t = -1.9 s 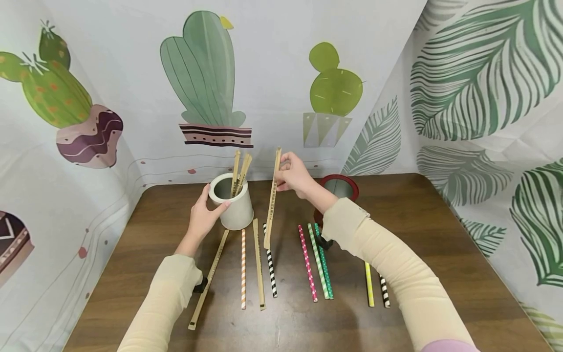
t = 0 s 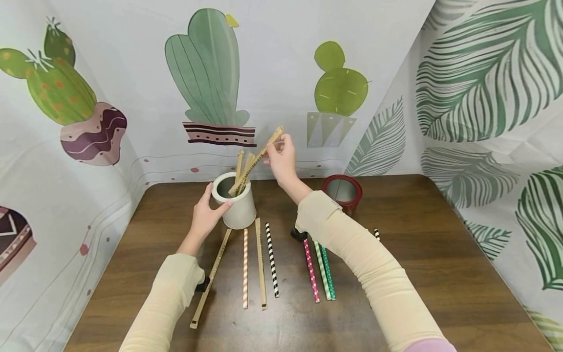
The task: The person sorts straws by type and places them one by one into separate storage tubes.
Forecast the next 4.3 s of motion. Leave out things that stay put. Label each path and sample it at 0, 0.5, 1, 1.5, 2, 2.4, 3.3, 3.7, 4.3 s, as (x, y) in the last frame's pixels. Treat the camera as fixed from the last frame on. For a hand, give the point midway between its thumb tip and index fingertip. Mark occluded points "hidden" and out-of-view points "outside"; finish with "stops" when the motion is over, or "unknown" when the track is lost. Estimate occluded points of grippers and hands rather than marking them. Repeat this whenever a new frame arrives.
straw in brown paper wrapper: (258, 160) (253, 168) (250, 171) (246, 176) (246, 177) (246, 177) hidden hidden hidden
right hand: (271, 142) (264, 153) (256, 164) (249, 175) (252, 185) (252, 201) (254, 226) (255, 230) (258, 236)

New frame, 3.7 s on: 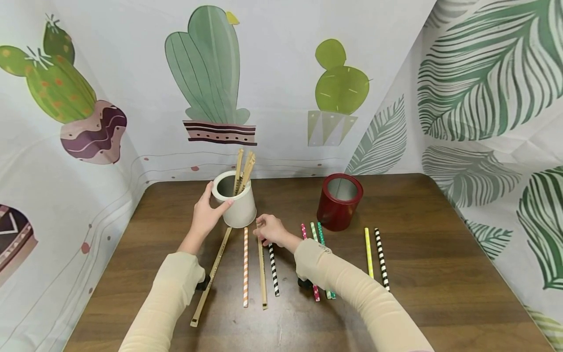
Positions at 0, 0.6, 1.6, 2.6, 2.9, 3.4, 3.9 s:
straw in brown paper wrapper: (261, 264) (262, 264) (267, 262) (270, 248) (270, 239) (274, 224) (271, 207)
black and white striped straw: (273, 260) (278, 261) (286, 264) (299, 262) stops
right hand: (255, 229) (259, 234) (262, 238) (266, 220) (269, 211) (276, 198) (280, 182)

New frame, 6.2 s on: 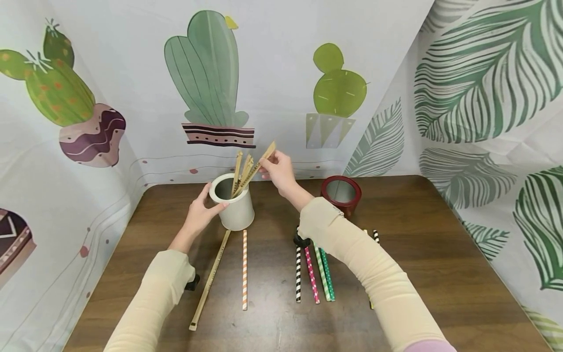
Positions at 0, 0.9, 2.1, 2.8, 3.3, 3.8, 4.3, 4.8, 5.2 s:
straw in brown paper wrapper: (253, 171) (246, 178) (245, 179) hidden hidden hidden hidden hidden hidden
right hand: (261, 160) (247, 176) (246, 193) (243, 227) (230, 254) (219, 280) unknown

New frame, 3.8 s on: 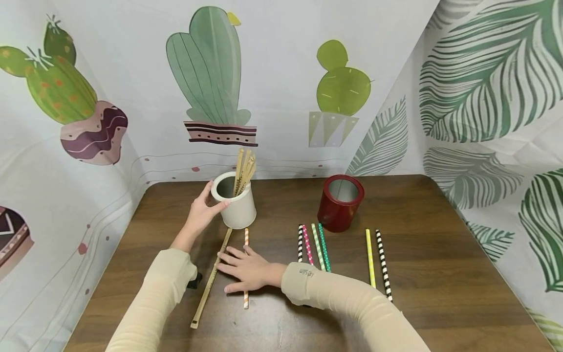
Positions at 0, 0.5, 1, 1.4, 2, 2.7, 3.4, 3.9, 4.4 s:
straw in brown paper wrapper: (212, 278) (213, 278) (213, 278) (216, 279) (215, 280) (241, 285) (254, 283) (254, 283) (259, 278)
orange and white striped straw: (246, 269) (245, 269) (244, 268) (249, 268) (250, 268) (260, 271) (285, 270) (297, 266) (297, 266)

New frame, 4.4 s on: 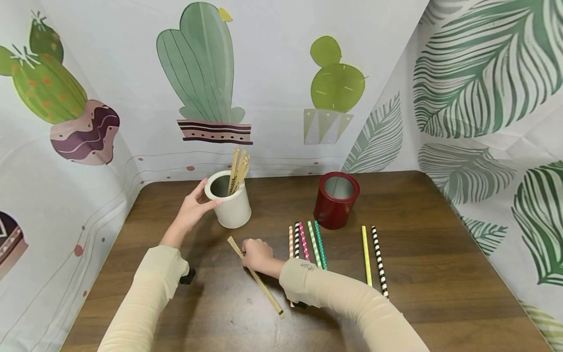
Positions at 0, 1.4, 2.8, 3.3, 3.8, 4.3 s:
straw in brown paper wrapper: (256, 277) (252, 256) (258, 176) (255, 158) (250, 153) (248, 161)
right hand: (246, 259) (241, 236) (260, 160) (259, 145) (254, 144) (253, 154)

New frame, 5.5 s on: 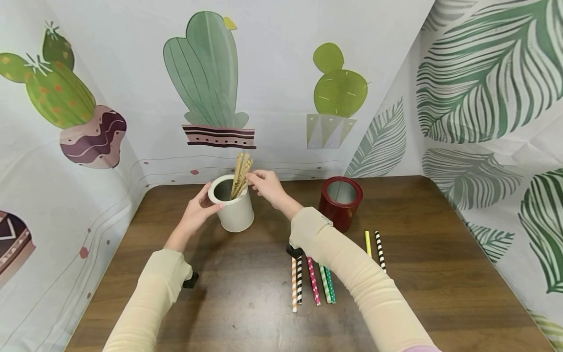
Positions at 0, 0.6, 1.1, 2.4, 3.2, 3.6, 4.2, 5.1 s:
right hand: (247, 176) (260, 189) (286, 203) (358, 188) (356, 194) (356, 191) stops

